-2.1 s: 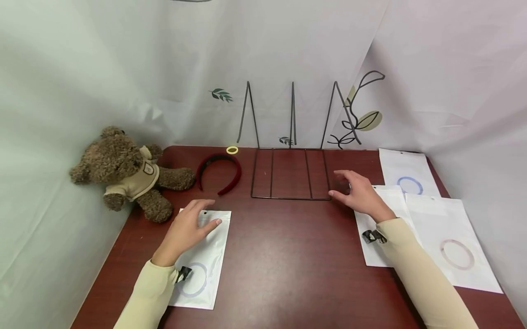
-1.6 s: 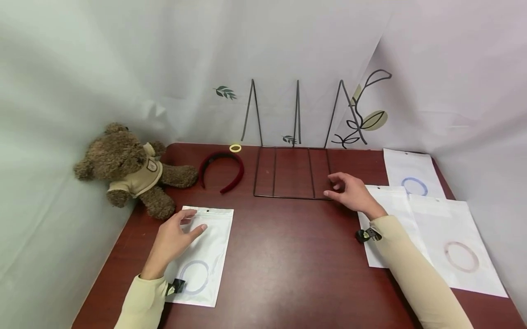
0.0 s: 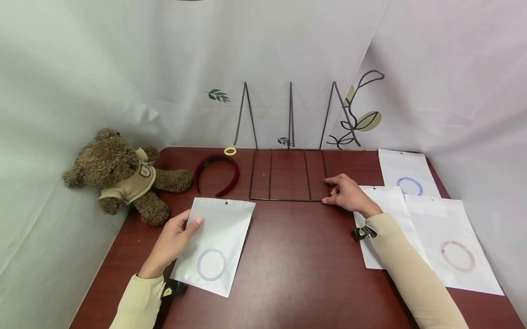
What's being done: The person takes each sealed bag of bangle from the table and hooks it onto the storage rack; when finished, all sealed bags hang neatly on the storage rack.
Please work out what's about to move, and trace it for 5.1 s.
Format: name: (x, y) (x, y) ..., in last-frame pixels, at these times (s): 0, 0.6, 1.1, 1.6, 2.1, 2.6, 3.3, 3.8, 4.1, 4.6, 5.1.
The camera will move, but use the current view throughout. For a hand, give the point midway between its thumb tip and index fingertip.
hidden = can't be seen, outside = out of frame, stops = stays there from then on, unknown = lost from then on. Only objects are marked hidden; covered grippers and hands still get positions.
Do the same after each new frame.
white bag with lavender bangle: (213, 245) (221, 220) (229, 197) (233, 179) (238, 173) (241, 159) (244, 138) (245, 127) stops
left hand: (197, 219) (197, 198) (202, 180) (203, 160) (210, 152) (215, 135) (218, 113) (221, 108) (219, 117) (210, 142) (235, 179)

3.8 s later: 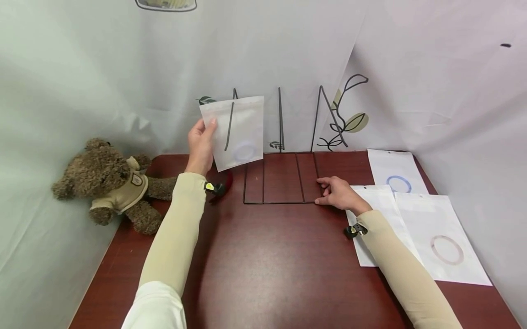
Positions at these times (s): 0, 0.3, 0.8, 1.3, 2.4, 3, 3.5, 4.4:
white bag with white bangle: (384, 218) (384, 218) (384, 218) (384, 218) (384, 218) (384, 218) (375, 226) (367, 228)
left hand: (211, 114) (209, 122) (202, 148) (228, 183) (243, 198) stops
right hand: (314, 192) (314, 192) (314, 192) (314, 192) (342, 185) (381, 190) (377, 195) (372, 190)

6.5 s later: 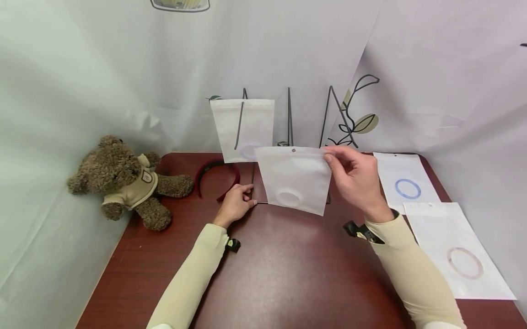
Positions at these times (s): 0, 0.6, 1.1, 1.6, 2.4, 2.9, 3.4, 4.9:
white bag with white bangle: (294, 179) (288, 163) (287, 145) (287, 139) stops
white bag with blue bangle: (407, 180) (407, 180) (407, 180) (407, 180) (407, 180) (407, 180) (406, 181) (382, 178)
right hand: (322, 153) (316, 139) (314, 123) (314, 118) (350, 140) (391, 148) (404, 154) (402, 142)

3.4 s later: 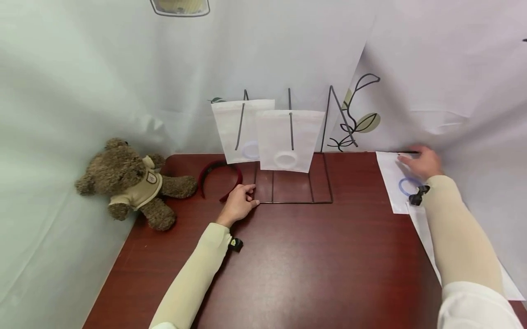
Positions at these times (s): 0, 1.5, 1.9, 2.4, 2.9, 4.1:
white bag with blue bangle: (404, 180) (379, 176) (368, 177) (358, 175) (343, 172) (326, 147)
right hand: (407, 152) (403, 141) (400, 144) (393, 149) (384, 139) (362, 108)

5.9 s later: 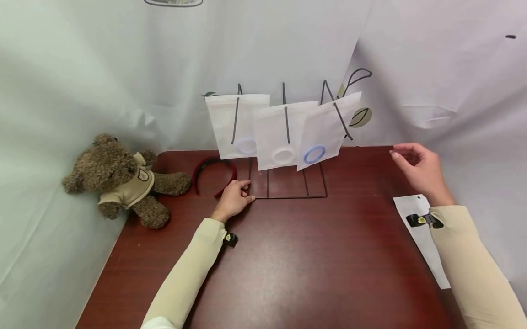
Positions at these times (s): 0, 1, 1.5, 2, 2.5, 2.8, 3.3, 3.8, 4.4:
white bag with pinkish-brown bangle: (428, 241) (428, 241) (440, 238) (433, 237) (419, 238) (406, 225) hidden (367, 187) (345, 171)
right hand: (393, 152) (423, 194) (429, 201) (422, 198) (411, 198) (406, 193) (398, 181) (386, 170) (370, 153)

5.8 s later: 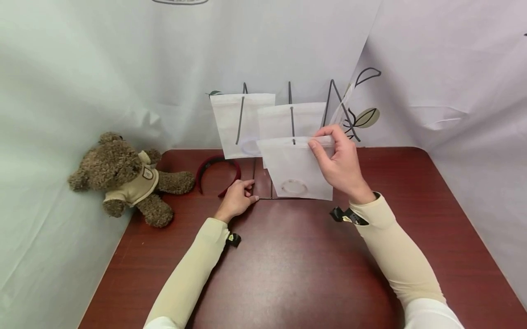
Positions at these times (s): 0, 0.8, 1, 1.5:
white bag with pinkish-brown bangle: (298, 167) (291, 149) (290, 146) (290, 143)
right hand: (310, 138) (308, 121) (308, 117) (309, 114)

